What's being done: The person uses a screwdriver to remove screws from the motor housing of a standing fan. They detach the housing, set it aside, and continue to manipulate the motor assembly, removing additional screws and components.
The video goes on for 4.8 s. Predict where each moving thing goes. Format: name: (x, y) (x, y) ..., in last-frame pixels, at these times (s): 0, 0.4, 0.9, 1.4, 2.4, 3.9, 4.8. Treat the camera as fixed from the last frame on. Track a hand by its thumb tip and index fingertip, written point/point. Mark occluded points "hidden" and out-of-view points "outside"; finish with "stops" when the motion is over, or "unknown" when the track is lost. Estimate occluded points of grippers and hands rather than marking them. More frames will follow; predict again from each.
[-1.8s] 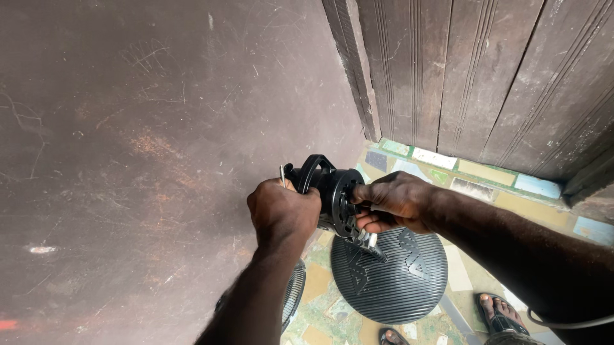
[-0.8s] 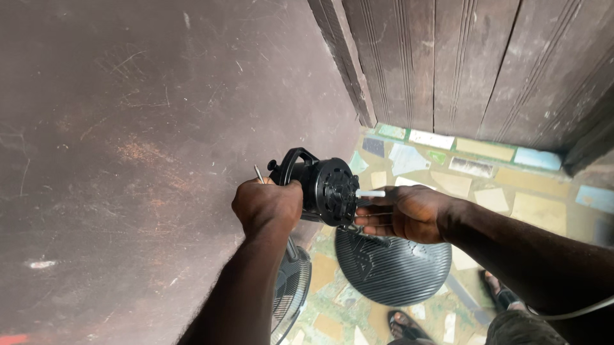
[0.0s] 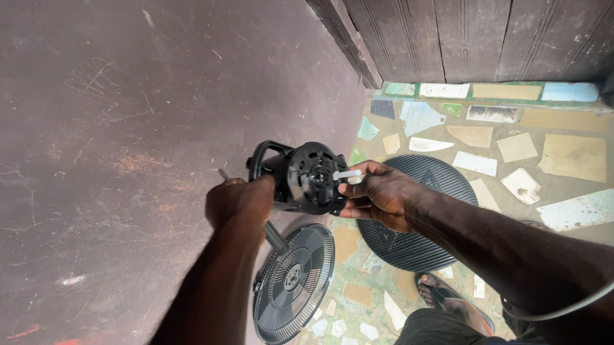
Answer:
black standing fan motor head: (301, 177) (278, 176) (266, 170) (263, 172) (262, 179) (317, 154) (338, 155)
black-handled screwdriver: (272, 236) (245, 222) (231, 211) (231, 211) (235, 219) (268, 205) (289, 206)
left hand: (265, 187)/(246, 195) (237, 188)/(223, 200) (227, 178)/(215, 190) (223, 179)/(210, 191) (223, 186)/(212, 199) (279, 159)/(255, 164) (304, 162)/(281, 165)
right hand: (341, 190)/(340, 178) (332, 178)/(319, 172) (316, 170)/(304, 164) (314, 175)/(299, 167) (312, 178)/(300, 175) (366, 152)/(358, 145) (381, 147)/(371, 148)

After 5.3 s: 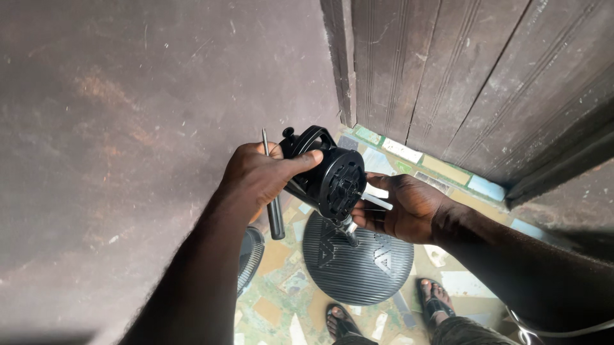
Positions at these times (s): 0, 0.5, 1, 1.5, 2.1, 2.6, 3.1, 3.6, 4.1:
black-handled screwdriver: (274, 211) (275, 276) outside outside outside outside outside outside outside
left hand: (315, 159)/(277, 170) (261, 195)/(270, 228) (248, 323)/(277, 316) outside outside outside outside outside outside
right hand: (370, 178)/(359, 182) (375, 207)/(354, 225) (322, 344)/outside outside outside outside outside outside outside

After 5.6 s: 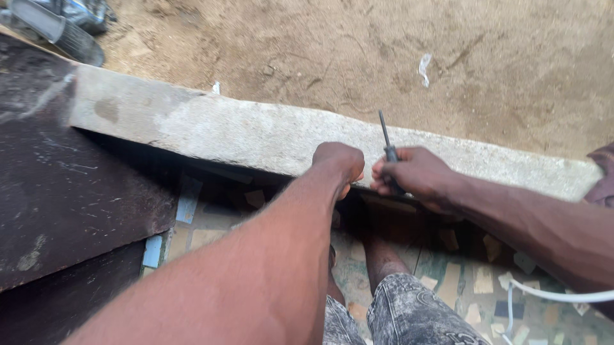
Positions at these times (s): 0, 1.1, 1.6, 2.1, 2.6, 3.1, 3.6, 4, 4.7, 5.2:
black-handled screwdriver: (391, 158) (374, 134) (378, 132) (387, 129) (387, 127) (371, 108) (375, 105) (343, 156) outside outside
left hand: (358, 163)/(358, 175) (325, 125)/(332, 141) (323, 149)/(337, 154) (315, 154)/(328, 148) (287, 161)/(298, 146) (284, 211)/(293, 197) (286, 220)/(288, 202) (269, 262)/(276, 238) outside outside
right hand: (378, 167)/(375, 173) (368, 152)/(364, 146) (372, 150)/(367, 143) (381, 146)/(375, 143) (379, 145)/(375, 144) (359, 129)/(350, 118) (364, 121)/(358, 122) (331, 179)/(342, 182) outside outside

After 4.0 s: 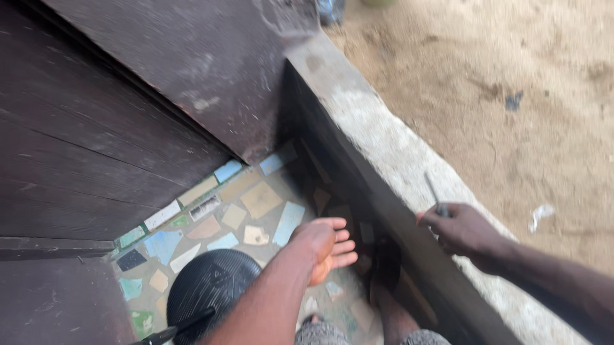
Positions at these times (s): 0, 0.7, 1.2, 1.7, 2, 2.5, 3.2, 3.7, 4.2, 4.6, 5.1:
black-handled screwdriver: (441, 211) (149, 303) outside outside outside outside outside (87, 339) (98, 325) (102, 322) (83, 330)
left hand: (331, 231)/(343, 223) outside outside outside outside outside outside outside outside outside (27, 324)/(36, 329)
right hand: (419, 218)/(422, 228) (127, 338)/(143, 340) outside outside outside outside outside outside (76, 338)/outside (90, 321)/(107, 330) (84, 332)/(88, 334)

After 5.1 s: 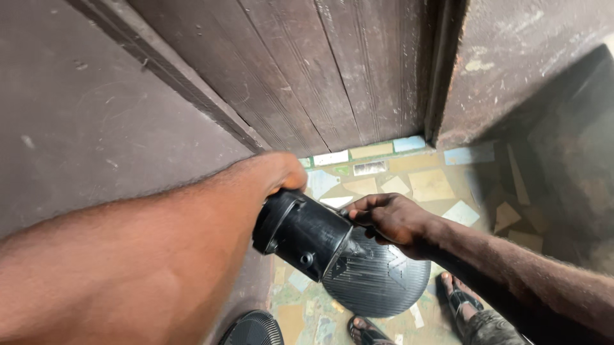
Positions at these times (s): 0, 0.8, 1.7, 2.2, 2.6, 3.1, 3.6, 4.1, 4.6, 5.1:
black standing fan motor head: (302, 233) (294, 239) (293, 237) (293, 235) (291, 239) (291, 238) (289, 241) (286, 237) (285, 235) (297, 230)
black-handled screwdriver: (347, 214) (334, 216) (333, 216) (334, 215) (333, 219) (340, 222) (332, 211) (335, 214) (358, 211) (357, 194)
left hand: (300, 185)/(294, 191) (303, 186)/(298, 193) (308, 186)/(301, 193) (310, 189)/(304, 195) (309, 189)/(303, 195) (310, 190)/(303, 197) (309, 183)/(302, 189) (309, 184)/(301, 192) (307, 175)/(299, 183) (245, 198)/(246, 215)
right hand: (352, 216)/(345, 218) (339, 219)/(333, 220) (340, 217)/(336, 221) (342, 215)/(336, 224) (331, 211)/(331, 230) (347, 218)/(339, 223) (332, 212)/(340, 220) (337, 203)/(337, 220) (366, 204)/(364, 213) (362, 193)/(365, 205)

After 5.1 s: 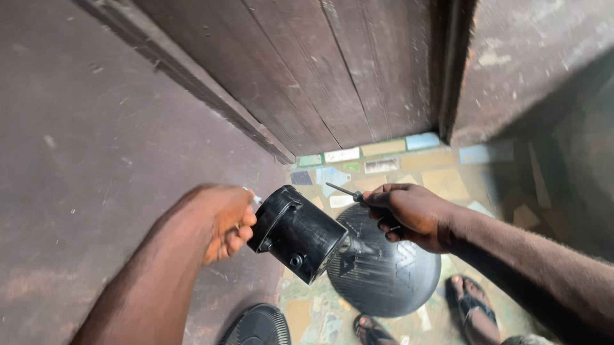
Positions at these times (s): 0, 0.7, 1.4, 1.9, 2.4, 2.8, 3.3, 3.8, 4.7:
black standing fan motor head: (298, 233) (295, 232) (259, 238) (260, 244) (304, 243) (314, 233) (317, 240) (332, 241) (316, 234)
black-handled screwdriver: (361, 197) (350, 217) (385, 202) (383, 193) (373, 215) (385, 215) (362, 216) (367, 211) (399, 280)
left hand: (247, 200)/(247, 216) (226, 242)/(264, 259) (182, 190)/(211, 216) (217, 175)/(228, 182) (301, 185)/(298, 191) (314, 179)/(309, 181) (312, 194)/(294, 203) (326, 212)/(311, 201) (318, 202)/(261, 180)
right hand: (366, 196)/(370, 208) (336, 224)/(339, 240) (372, 214)/(375, 220) (371, 197)/(367, 212) (358, 221)/(356, 230) (367, 228)/(364, 227) (336, 212)/(343, 258) (328, 224)/(336, 248) (366, 253)/(373, 266)

